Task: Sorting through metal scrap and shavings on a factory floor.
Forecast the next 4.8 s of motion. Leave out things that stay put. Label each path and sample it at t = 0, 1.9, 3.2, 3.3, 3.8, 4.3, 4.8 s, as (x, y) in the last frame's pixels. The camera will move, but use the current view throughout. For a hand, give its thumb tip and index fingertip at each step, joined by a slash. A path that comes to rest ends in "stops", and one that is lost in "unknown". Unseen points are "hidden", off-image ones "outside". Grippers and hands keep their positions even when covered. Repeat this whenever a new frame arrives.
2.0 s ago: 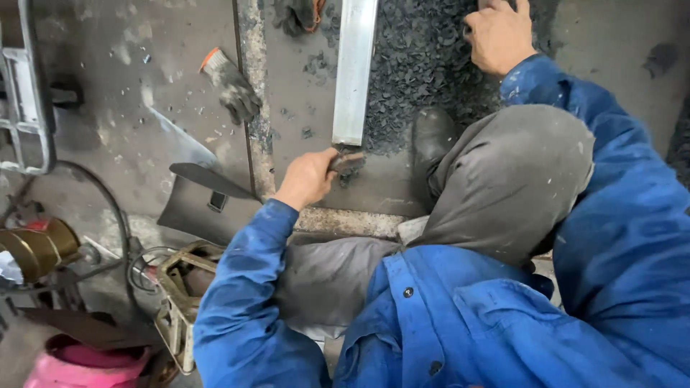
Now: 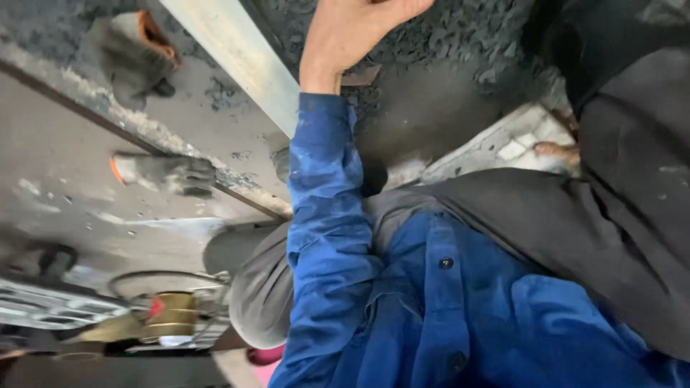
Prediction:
left hand: (426, 2)/outside outside outside outside (142, 26)/outside (272, 118)/(260, 91) (269, 113)/(253, 82)
right hand: (582, 138)/(590, 103) outside outside outside outside outside outside

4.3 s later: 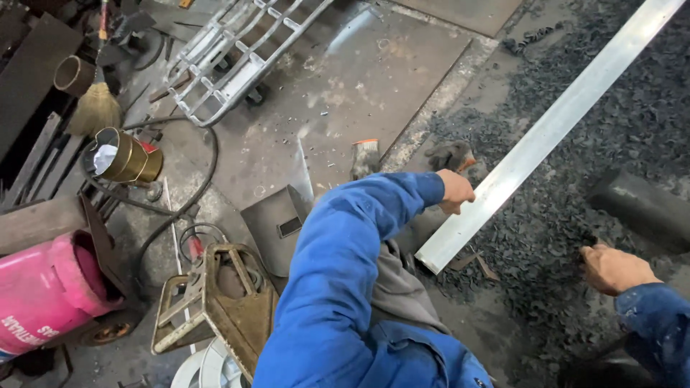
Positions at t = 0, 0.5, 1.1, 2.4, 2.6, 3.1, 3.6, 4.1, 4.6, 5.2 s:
dark bolt with rusty metal block: (588, 248) (569, 249) (565, 251) (564, 252) (563, 253) (563, 251) (564, 249) (571, 249) (570, 252) hidden
left hand: (452, 216)/(464, 204) (458, 213)/(470, 199) (473, 214)/(486, 203) (480, 217)/(494, 205) (480, 220)/(501, 202) (478, 217)/(496, 203) (469, 214)/(482, 203) (471, 210)/(480, 200) (465, 201)/(471, 189) (466, 200)/(475, 187)
right hand: (586, 267)/(590, 259) (577, 259)/(571, 254) (566, 247)/(571, 249) (567, 263)/(557, 248) (566, 257)/(561, 248) (564, 244)/(566, 245) (569, 253)/(567, 248) (570, 252)/(572, 252) (569, 261)/(566, 252) (565, 248)/(565, 247)

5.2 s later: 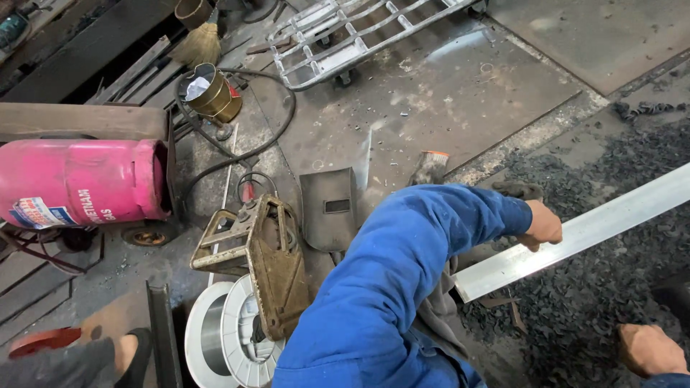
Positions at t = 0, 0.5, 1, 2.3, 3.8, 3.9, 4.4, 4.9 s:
left hand: (533, 251)/(548, 241) (528, 251)/(542, 244) (529, 253)/(549, 245) (533, 256)/(550, 249) (587, 295)/(601, 293) (591, 302)/(602, 301) (684, 333)/(685, 326) (678, 338)/(683, 331)
right hand: (624, 342)/(624, 341) (615, 340)/(616, 341) (628, 352)/(629, 350) (619, 324)/(620, 328) outside outside (661, 310)/(679, 314) (661, 329)/(689, 328)

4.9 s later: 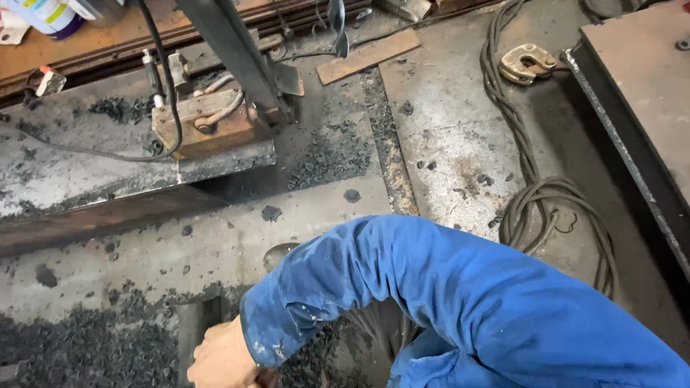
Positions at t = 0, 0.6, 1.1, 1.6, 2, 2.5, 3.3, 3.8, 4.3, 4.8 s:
dark bolt with rusty metal block: hidden hidden hidden hidden hidden hidden (208, 360) (208, 349) (210, 342) (206, 340)
left hand: (225, 357)/(215, 355) (234, 368)/(234, 362) unknown
right hand: outside/(217, 384) (233, 376)/(213, 375) (221, 371)/(212, 368) (230, 361)/(218, 359) (233, 354)/(219, 352) (235, 345)/(224, 341) (218, 358)/(178, 367) (247, 286)/(241, 291) (257, 283)/(251, 278) (251, 280)/(252, 274)

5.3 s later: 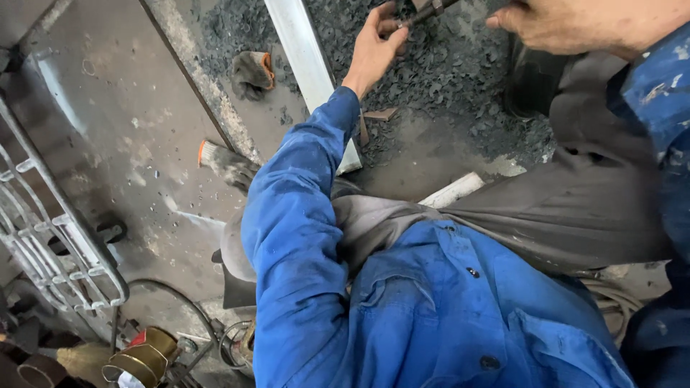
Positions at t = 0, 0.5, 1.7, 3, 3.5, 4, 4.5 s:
dark bolt with rusty metal block: (425, 10) (426, 15) outside (478, 34) (456, 31) (451, 15) (437, 20)
left hand: (401, 26)/(393, 6) (398, 29)/(390, 12) (396, 16)/(387, 4) (266, 137)/(248, 125) (358, 142)/(341, 103) (353, 133)/(339, 100) (360, 133)/(349, 100)
right hand: (523, 26)/(517, 23) (502, 32)/(520, 27) (482, 5)/outside (453, 17)/(461, 1) (454, 42)/(450, 29) (455, 27)/(439, 8) (441, 35)/(434, 18)

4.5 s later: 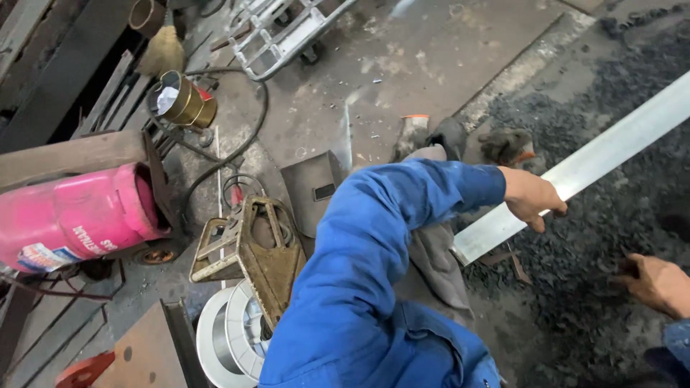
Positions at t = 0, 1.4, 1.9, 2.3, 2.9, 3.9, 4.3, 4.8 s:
left hand: (538, 232)/(561, 215) (544, 234)/(569, 213) (537, 233)/(559, 216) (534, 233)/(556, 214) (534, 232)/(556, 214) (534, 230)/(557, 210) (535, 224)/(559, 204) (530, 226)/(550, 206)
right hand: (615, 278)/(627, 267) (630, 287)/(632, 263) (630, 283)/(634, 266) (629, 278)/(622, 254) (625, 273)/(620, 253) (621, 278)/(621, 255) (617, 278)/(619, 246) (625, 270)/(621, 249)

